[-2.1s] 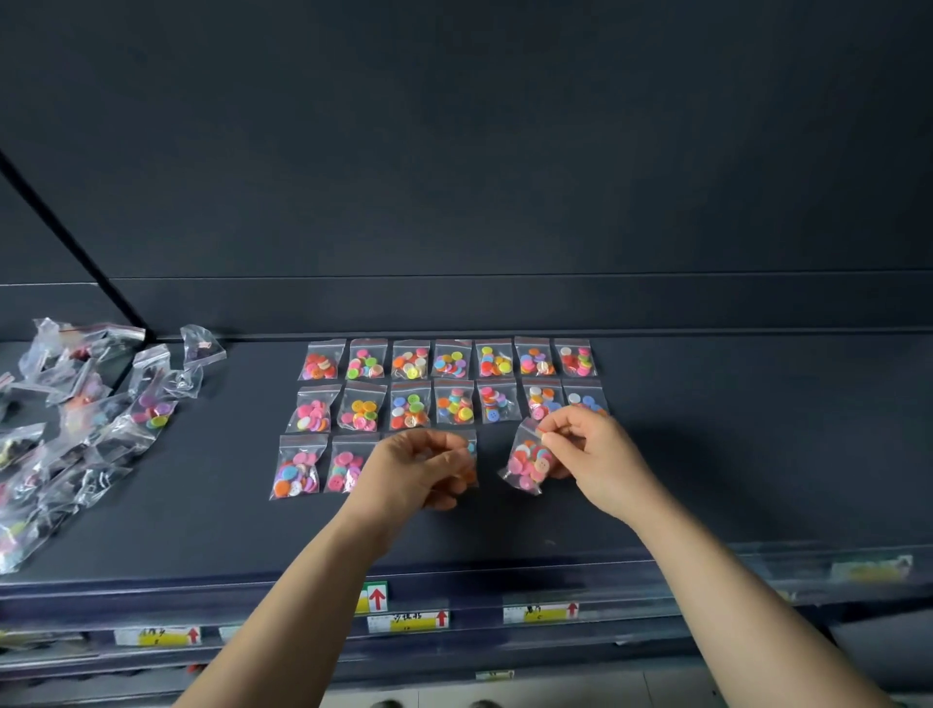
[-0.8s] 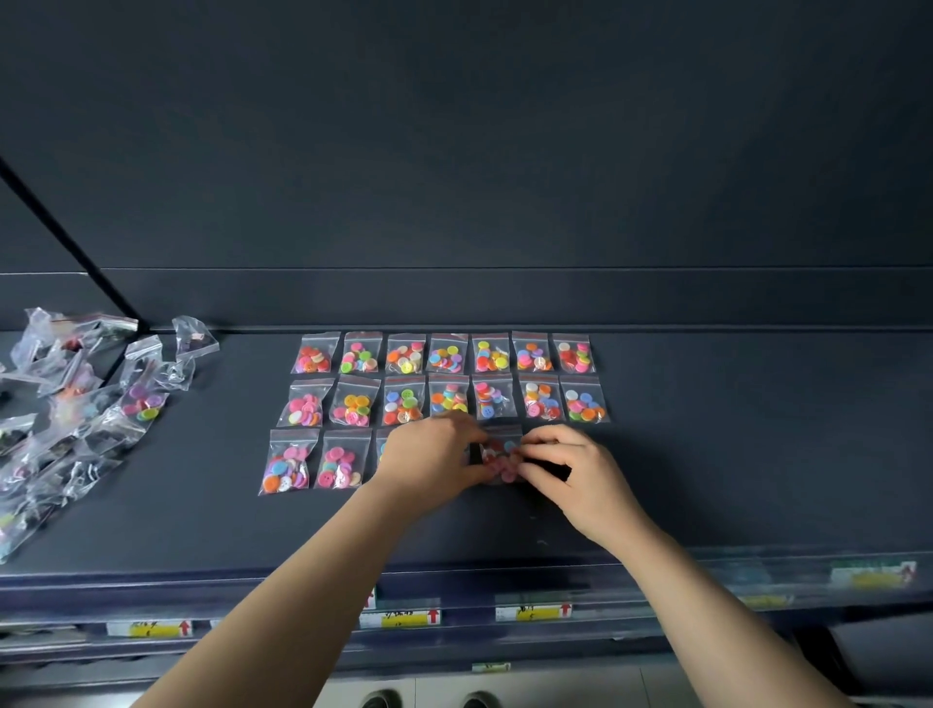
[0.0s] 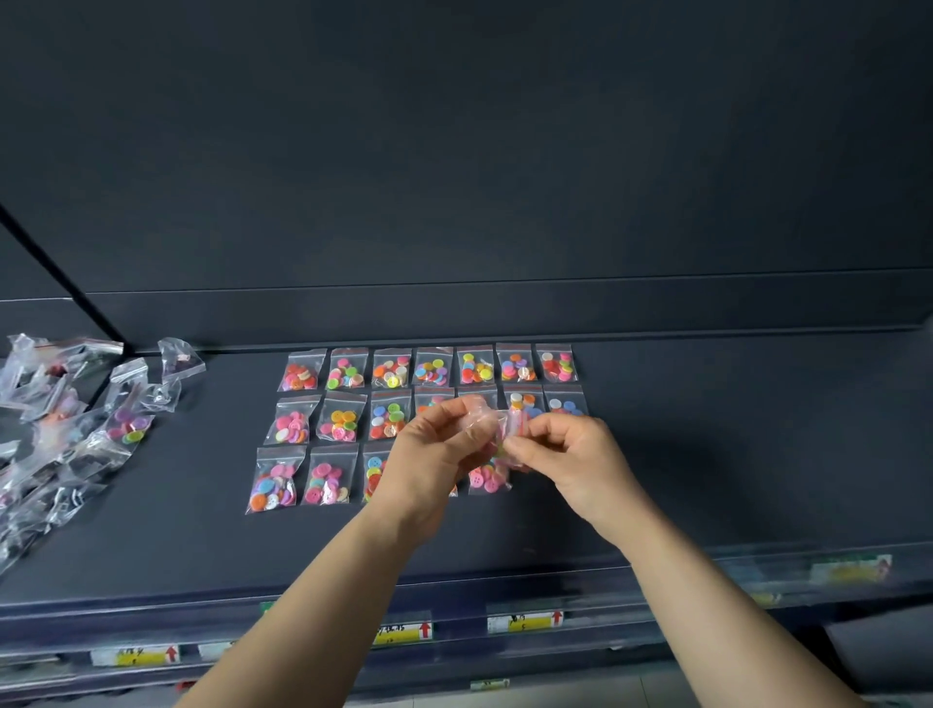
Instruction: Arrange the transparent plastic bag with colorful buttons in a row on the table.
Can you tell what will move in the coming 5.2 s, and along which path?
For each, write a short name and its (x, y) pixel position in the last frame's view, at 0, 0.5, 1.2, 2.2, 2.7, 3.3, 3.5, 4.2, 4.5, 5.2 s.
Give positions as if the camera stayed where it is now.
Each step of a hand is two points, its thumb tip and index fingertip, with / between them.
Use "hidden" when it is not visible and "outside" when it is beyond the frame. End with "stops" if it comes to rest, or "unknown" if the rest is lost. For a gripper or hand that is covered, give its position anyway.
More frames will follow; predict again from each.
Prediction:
clear bag of pink, yellow and green buttons: (496, 434) (535, 452) (537, 464) stops
clear bag of purple, pink and yellow buttons: (128, 425) (128, 425) (128, 425) (128, 425) (128, 425) (128, 425) (126, 425) (119, 424) (128, 421) (67, 493)
clear bag of red, pink and blue buttons: hidden hidden hidden outside outside outside (0, 473) (137, 418) (144, 416) hidden
left hand: (490, 428)/(491, 414) (493, 443)/(507, 445) (495, 464)/(489, 435) (5, 534)/(8, 532) outside outside outside outside outside (14, 518)/outside
right hand: (508, 442)/(507, 446) (554, 430)/(544, 433) (540, 477)/(536, 451) (250, 416)/(240, 417) outside outside outside/(20, 464) (109, 426)/(135, 413) (116, 432)/(133, 430) (71, 500)/(82, 521)

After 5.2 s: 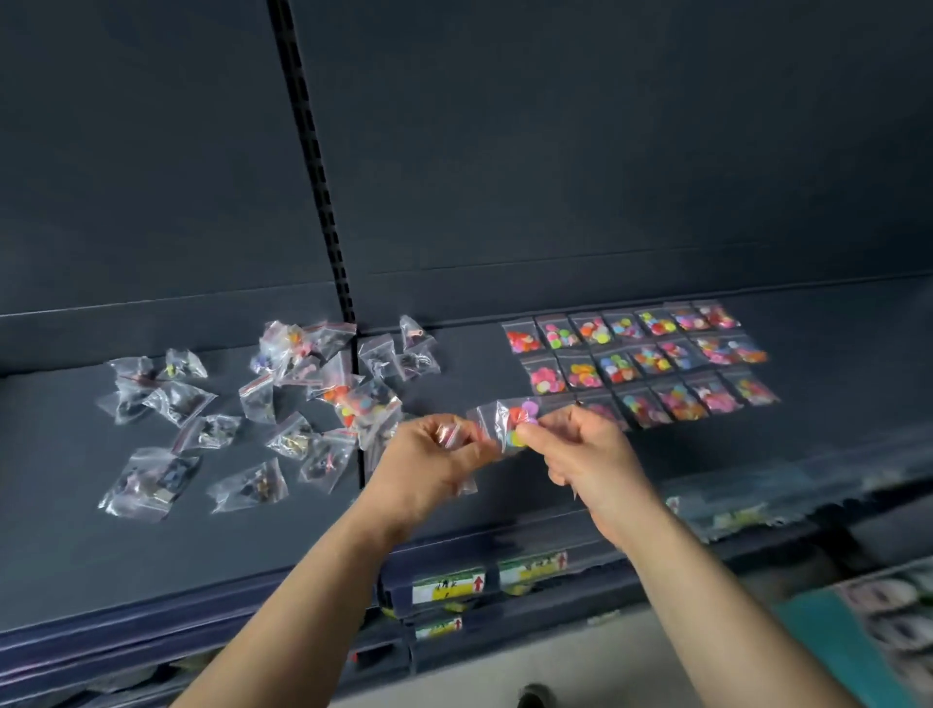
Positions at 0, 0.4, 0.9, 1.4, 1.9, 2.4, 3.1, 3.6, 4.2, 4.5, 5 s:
clear bag of purple, pink and yellow buttons: (510, 423) (684, 440) (817, 411) (808, 377) (783, 383) stops
clear bag of red, pink and blue buttons: hidden hidden hidden hidden (836, 378) (824, 386) (838, 380) (727, 387) (620, 465) (609, 468) (604, 470)
clear bag of blue, orange and pink buttons: (455, 445) (632, 437) (776, 424) (761, 385) hidden hidden (803, 390) (679, 414) (561, 467) (554, 459) (550, 459)
left hand: (505, 440)/(492, 452) (666, 424)/(666, 440) (818, 424)/(815, 433) (786, 382)/(788, 377) (770, 383)/(759, 365) (772, 393)/(758, 376) (840, 373)/(819, 378) (728, 405)/(702, 412) (582, 447)/(581, 441) (576, 451)/(571, 447) (569, 440)/(564, 461)
right hand: (518, 428)/(535, 442) (699, 449)/(694, 449) (837, 420)/(831, 424) (825, 383)/(824, 384) (803, 385)/(797, 373) (791, 389)/(774, 375) (807, 381)/(787, 355) (717, 396)/(708, 382) (612, 440)/(611, 438) (604, 445)/(605, 433) (597, 455)/(603, 440)

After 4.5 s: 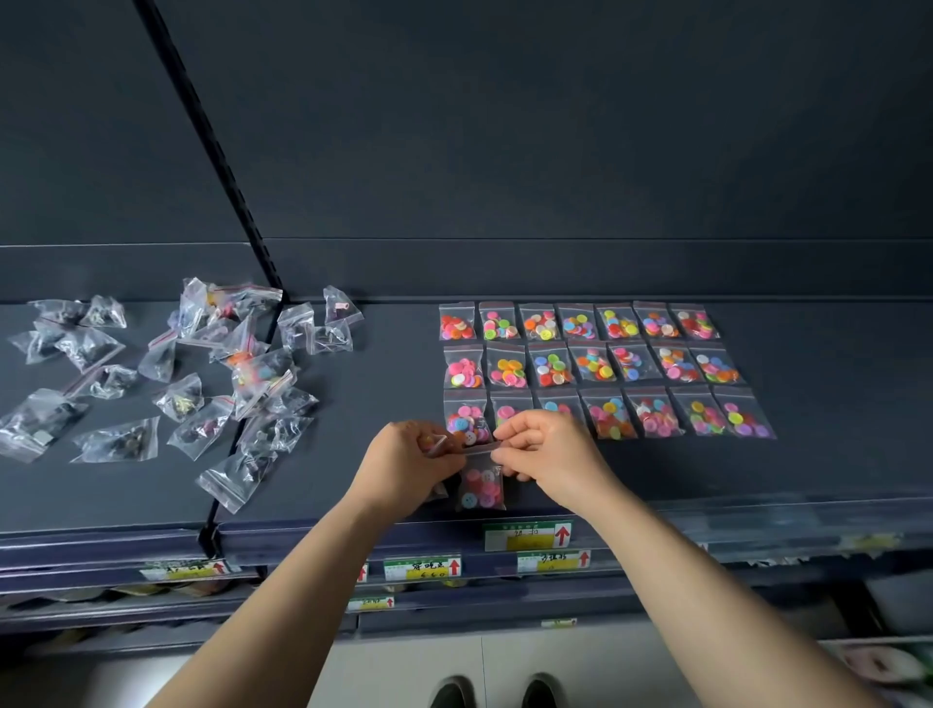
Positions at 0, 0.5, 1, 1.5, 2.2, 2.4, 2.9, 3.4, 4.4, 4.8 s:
clear bag of blue, orange and pink buttons: (436, 460) (426, 459) (469, 432) (530, 423) (529, 474) (527, 476) stops
clear bag of yellow and multicolored buttons: hidden hidden hidden (479, 424) hidden hidden hidden (517, 428) (606, 465) (597, 474)
left hand: (461, 455)/(457, 450) (453, 443)/(439, 465) (473, 411)/(478, 401) (512, 438)/(508, 432) (478, 457)/(459, 434) (484, 475)/(452, 448) (478, 469)/(451, 450) (500, 420)/(508, 428) (539, 457)/(535, 435) (539, 467)/(525, 423)
right hand: (494, 454)/(495, 440) (487, 462)/(498, 447) (484, 450)/(488, 441) (529, 435)/(528, 414) (532, 465)/(555, 437) (528, 480)/(529, 452) (523, 477)/(516, 457) (524, 453)/(522, 445) (600, 446)/(602, 428) (591, 464)/(591, 441)

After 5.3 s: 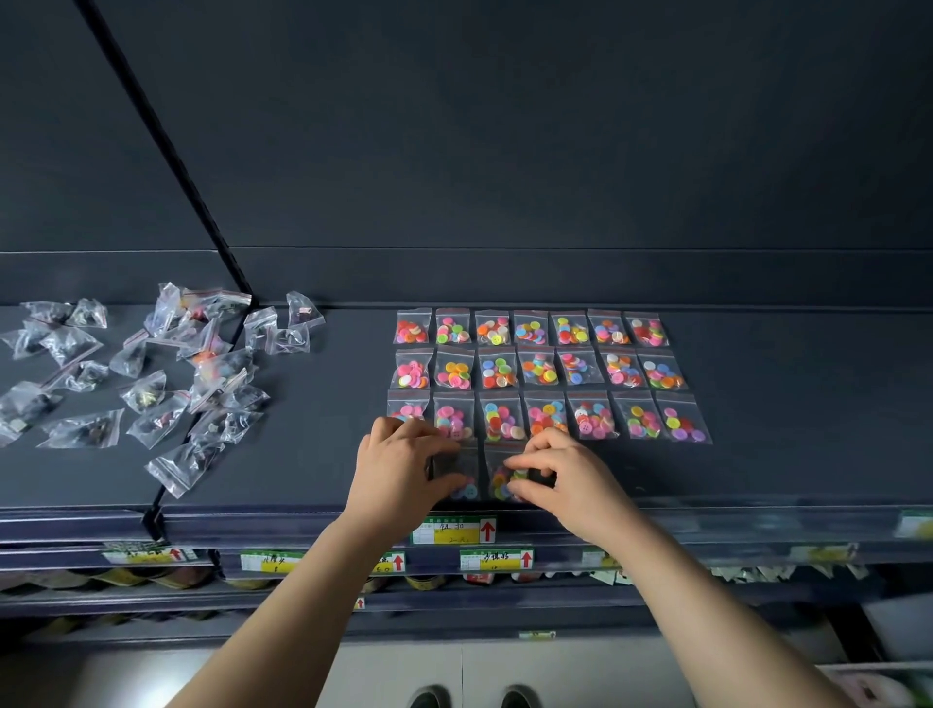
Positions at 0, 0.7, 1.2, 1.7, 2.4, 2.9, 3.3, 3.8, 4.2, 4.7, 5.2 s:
clear bag of multicolored buttons: (220, 374) (220, 374) (220, 374) (220, 374) (220, 374) (220, 374) (209, 380) (163, 325) (126, 312) (122, 318) (110, 332)
clear bag of mostly orange buttons: (204, 352) (204, 352) (204, 352) (204, 352) (196, 351) (150, 313) hidden hidden hidden hidden hidden
clear bag of yellow, orange and pink buttons: hidden (191, 306) (191, 306) (191, 306) (191, 306) (191, 306) (191, 306) (191, 306) (191, 306) (191, 306) (169, 314)
left hand: (471, 466)/(460, 432) (297, 443)/(296, 442) (101, 393)/(104, 390) (176, 331)/(189, 311) (176, 327)/(178, 322) (140, 304)/(137, 309) (199, 369)/(203, 359) (154, 325)/(150, 327) (123, 288)/(132, 285) (137, 315)/(131, 325) (112, 338)/(109, 326)
right hand: (505, 480)/(501, 456) (451, 363)/(444, 362) (260, 334)/(258, 347) (234, 331)/(235, 337) (247, 341)/(243, 334) (247, 363)/(234, 353) (276, 361)/(234, 374) (269, 315)/(252, 313) (214, 303)/(202, 304) (198, 301)/(198, 293) (182, 306)/(183, 313)

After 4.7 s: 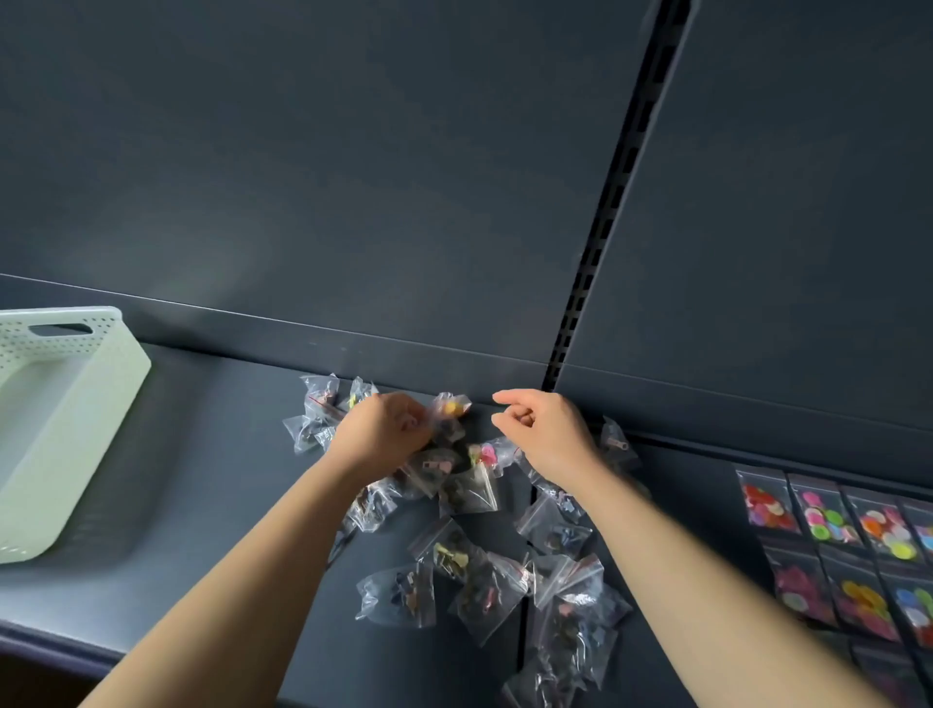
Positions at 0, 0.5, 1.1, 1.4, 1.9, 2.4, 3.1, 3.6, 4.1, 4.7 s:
clear bag of blue, yellow and pink buttons: (493, 457) (493, 457) (493, 457) (473, 473) (543, 472) outside outside outside outside outside
clear bag of multicolored buttons: (413, 420) (402, 439) (389, 464) (391, 484) (510, 540) (697, 627) outside hidden hidden hidden
clear bag of yellow, orange and pink buttons: (450, 406) (443, 409) (499, 387) (523, 449) (618, 443) (871, 650) outside outside outside outside
left hand: (431, 422)/(418, 430) (408, 452)/(399, 430) (410, 463)/(405, 434) (417, 486)/(414, 450) (445, 474)/(445, 465) (787, 657)/(759, 659) outside outside outside outside
right hand: (499, 415)/(493, 399) (468, 409)/(467, 418) (494, 397)/(515, 408) (498, 470)/(489, 450) (575, 435)/(568, 446) (851, 632)/(825, 631) outside outside outside outside

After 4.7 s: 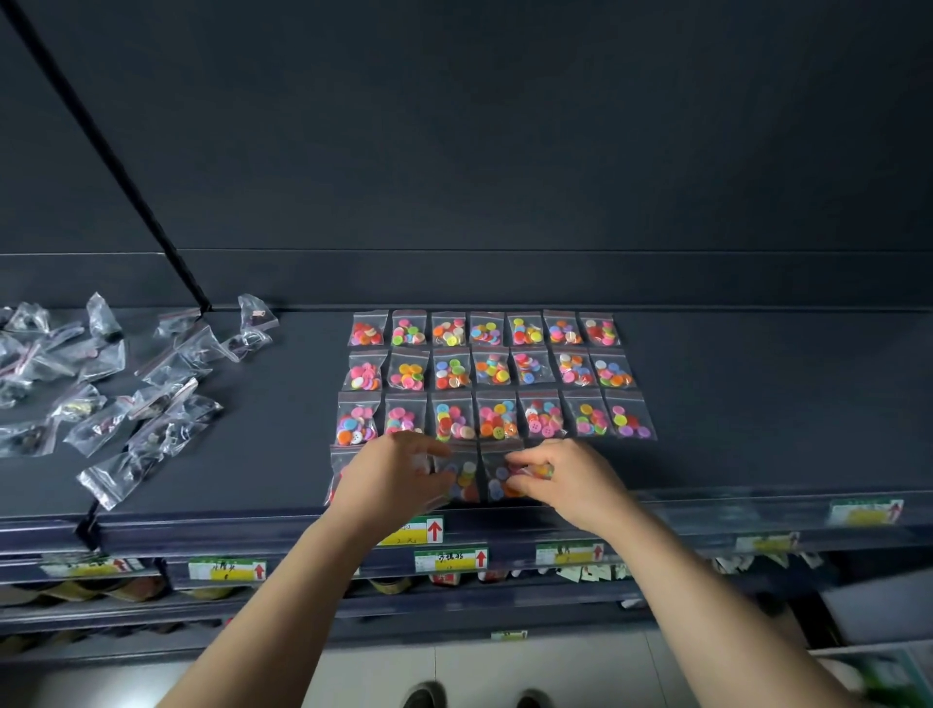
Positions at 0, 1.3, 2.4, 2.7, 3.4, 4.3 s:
clear bag of multicolored buttons: hidden (564, 427) (555, 470) (556, 471) (578, 475) (578, 475)
clear bag of mostly orange buttons: hidden hidden hidden (498, 447) (618, 438) (610, 464)
clear bag of yellow, orange and pink buttons: (538, 470) (623, 436) (595, 464) (607, 456) (665, 433) (638, 439)
left hand: (455, 465)/(449, 444) (557, 433)/(554, 440) (516, 455)/(511, 447) (494, 418)/(516, 438) (605, 436)/(598, 432) (564, 463)/(555, 438)
right hand: (504, 476)/(503, 450) (587, 408)/(583, 418) (562, 467)/(558, 449) (570, 457)/(564, 443) (626, 415)/(624, 428) (615, 441)/(614, 445)

